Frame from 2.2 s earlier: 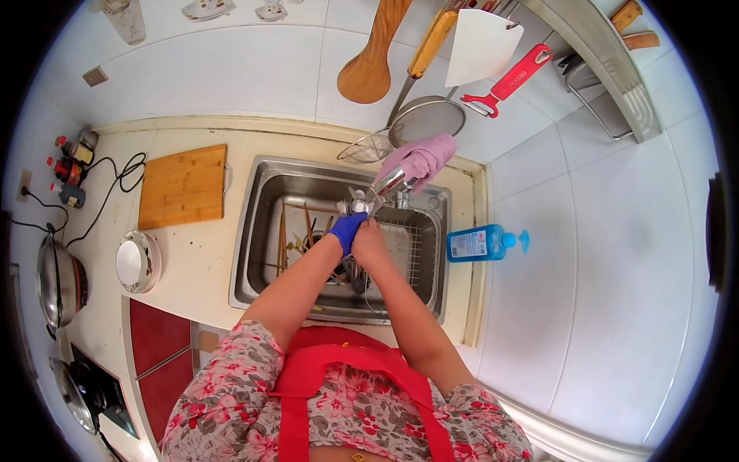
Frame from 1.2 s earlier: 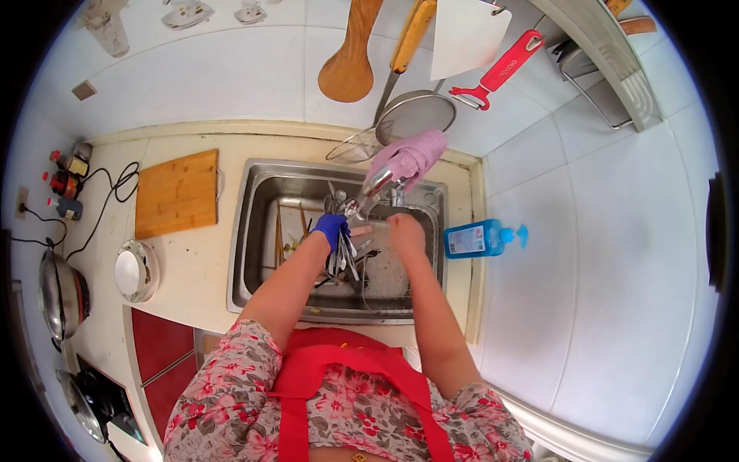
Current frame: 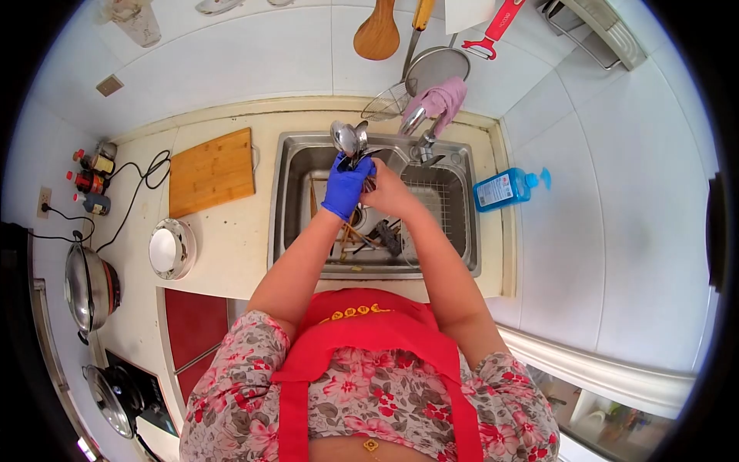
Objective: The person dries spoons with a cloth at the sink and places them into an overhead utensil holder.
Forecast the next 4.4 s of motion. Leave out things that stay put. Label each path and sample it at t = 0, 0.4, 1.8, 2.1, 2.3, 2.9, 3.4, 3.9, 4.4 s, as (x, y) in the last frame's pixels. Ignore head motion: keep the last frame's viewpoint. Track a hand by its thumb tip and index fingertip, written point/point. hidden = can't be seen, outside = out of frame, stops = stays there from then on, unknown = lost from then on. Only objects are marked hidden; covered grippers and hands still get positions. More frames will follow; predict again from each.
bunch of metal spoons: (352, 150) (355, 150) (434, 212) (426, 209) (423, 213) (426, 206) stops
metal spoon: hidden hidden hidden hidden hidden hidden (379, 197) (372, 196) (375, 182)
left hand: (368, 159)/(368, 156) (372, 158)/(371, 152) (360, 188)/(349, 189) (359, 187)/(354, 189) (362, 186)/(356, 190) (345, 181)/(355, 188) (335, 182)/(355, 186) (347, 192)/(357, 189) (339, 175)/(359, 181)
right hand: (358, 195)/(366, 165) (358, 194)/(362, 170) (429, 227)/(433, 224) (426, 223)/(431, 224) (434, 220)/(435, 223) (379, 204)/(373, 205) (372, 198)/(365, 196) (372, 195)/(364, 194) (373, 189)/(369, 185)

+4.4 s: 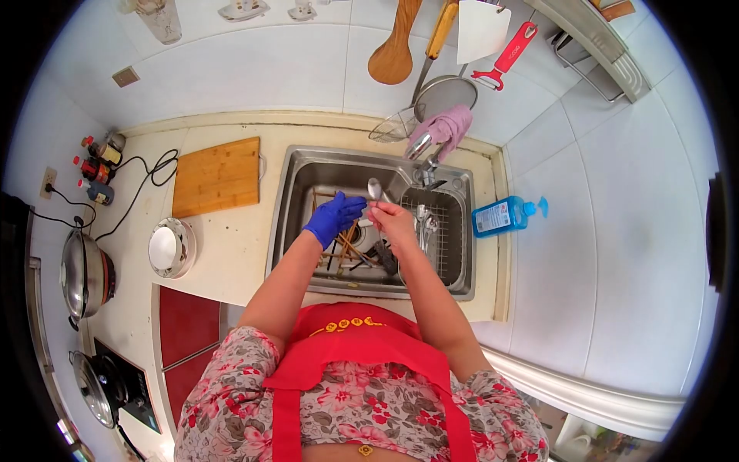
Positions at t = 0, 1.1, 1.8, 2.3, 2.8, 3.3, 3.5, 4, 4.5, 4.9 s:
pink cloth: (445, 127) (445, 127) (445, 127) (441, 135) (386, 164) (413, 176) (425, 181) (414, 179) (415, 185) (413, 186)
metal spoon: (378, 202) (376, 192) (357, 189) (363, 177) (374, 181) (388, 187) (382, 173) (396, 189) (396, 193) (396, 196)
left hand: (344, 193)/(362, 200) (370, 209)/(371, 204) (349, 202)/(353, 202) (355, 191)/(361, 191) (364, 190)/(370, 190) (374, 199)/(376, 195) (368, 190)/(367, 185) (387, 200)/(387, 195) (392, 205)/(391, 199) (385, 208)/(386, 200)
right hand: (375, 209)/(371, 205) (371, 202)/(370, 198) (404, 190)/(404, 189) (454, 124)/(459, 127) (384, 175)/(399, 165) (422, 151)/(423, 146) (449, 161)/(445, 152) (421, 168)/(429, 161) stops

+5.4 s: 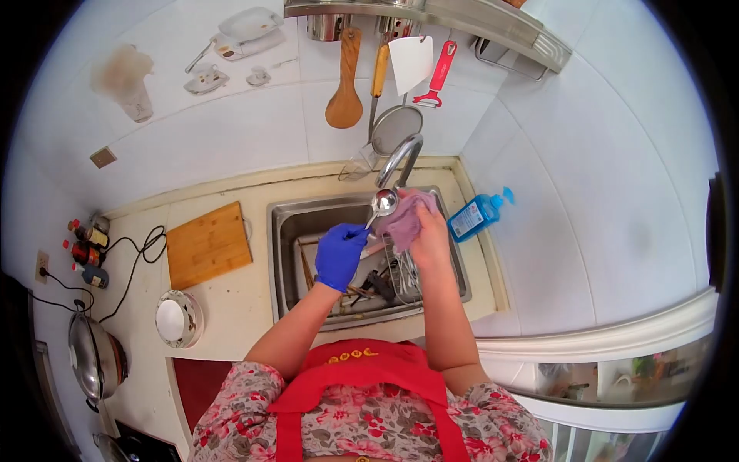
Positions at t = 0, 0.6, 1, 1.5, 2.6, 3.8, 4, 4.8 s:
pink cloth: (406, 219) (398, 210) (385, 228) (396, 257) (408, 211) (437, 184) (434, 183) (430, 176)
metal spoon: (378, 211) (388, 206) (377, 209) (365, 212) (391, 206) (410, 187) stops
left hand: (365, 233)/(362, 231) (357, 220)/(356, 216) (375, 207)/(369, 209) (335, 183)/(328, 190) (378, 238)/(380, 246) (389, 228)/(387, 228) (379, 227)/(382, 231) (377, 226)/(379, 227)
right hand: (420, 200)/(411, 192) (399, 193)/(394, 190) (380, 218)/(376, 214) (390, 248)/(387, 246) (414, 181)/(410, 180) (429, 166)/(431, 171) (431, 160)/(431, 164) (431, 153)/(432, 153)

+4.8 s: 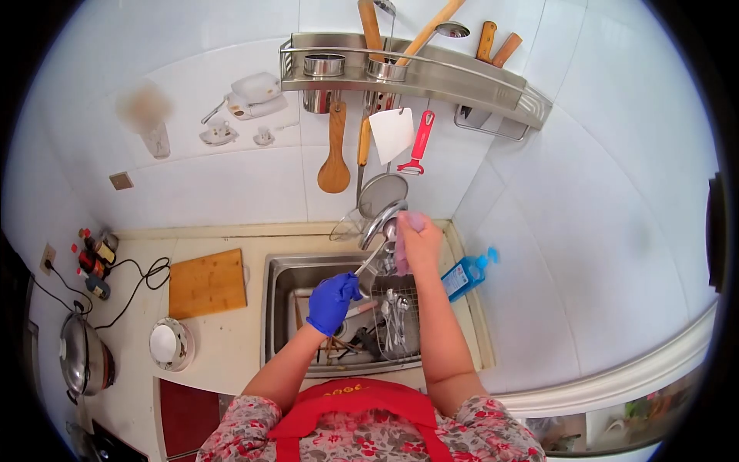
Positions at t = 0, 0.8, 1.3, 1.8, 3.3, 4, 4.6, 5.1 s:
pink cloth: (404, 239) (455, 51) (371, 42) (366, 54) hidden (409, 329) (389, 311) (364, 277)
metal spoon: (378, 249) (434, 20) (354, 21) (346, 33) hidden hidden hidden hidden
metal spoon: hidden hidden hidden hidden hidden (403, 305) (367, 284) hidden
left hand: (351, 282)/(354, 284) (327, 282)/(334, 294) (307, 282)/(315, 295) (309, 280)/(316, 293) (348, 288)/(351, 301) (365, 304)/(365, 311) (370, 296)/(374, 296) (358, 305)/(358, 306)
right hand: (402, 219)/(404, 218) (462, 38)/(457, 47) (372, 11)/(382, 21) (363, 25)/(364, 39) (403, 316)/(405, 318) (405, 317)/(406, 321) (398, 292)/(392, 291) (360, 276)/(361, 266)

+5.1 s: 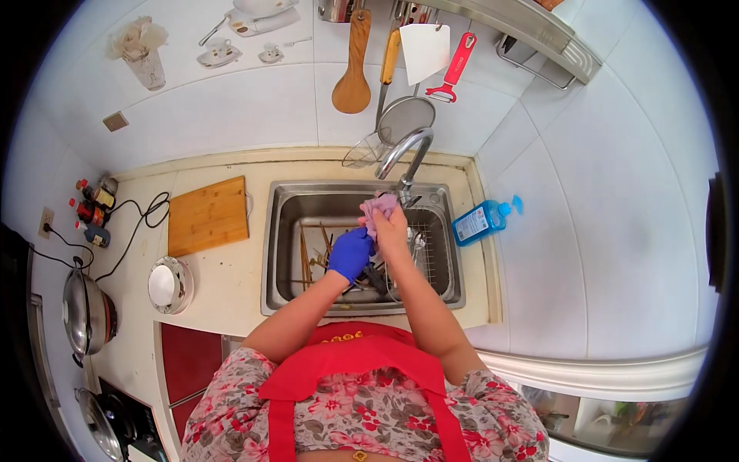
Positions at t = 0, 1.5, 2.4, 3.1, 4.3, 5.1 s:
pink cloth: (379, 211) (381, 214) (386, 218) (378, 246) (382, 208) (431, 188)
metal spoon: hidden (366, 224) (374, 199) (343, 201) (362, 196) (377, 208)
left hand: (370, 243)/(369, 245) (359, 234)/(362, 229) (359, 215)/(354, 218) (324, 181)/(322, 188) (364, 219)/(367, 233) (370, 231)/(376, 239)
right hand: (375, 211)/(376, 199) (390, 193)/(384, 190) (376, 206)/(375, 207) (371, 237)/(366, 236) (388, 190)/(387, 180) (433, 163)/(431, 158)

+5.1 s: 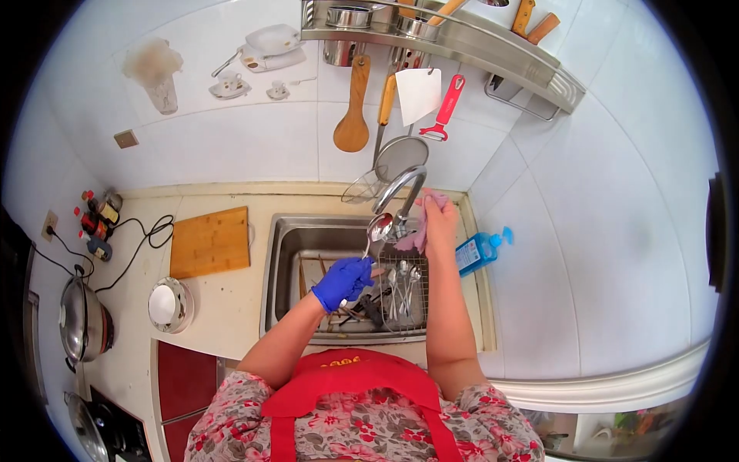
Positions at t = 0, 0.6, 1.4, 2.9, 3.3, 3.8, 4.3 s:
pink cloth: (423, 222) (405, 239) outside hidden (410, 307) (383, 295) (374, 252)
metal spoon: (373, 240) (385, 238) outside hidden hidden hidden hidden
metal spoon: hidden hidden hidden (412, 279) (412, 280) (364, 241) hidden
left hand: (366, 262)/(372, 269) (378, 259)/(379, 276) (359, 258)/(367, 271) (357, 257)/(359, 266) (365, 260)/(367, 268) (368, 251)/(375, 256) (369, 277)/(372, 275)
right hand: (424, 199)/(422, 194) (400, 218)/(403, 222) outside (406, 300)/(407, 297) (407, 298)/(411, 302) (380, 279)/(377, 279) (374, 250)/(388, 227)

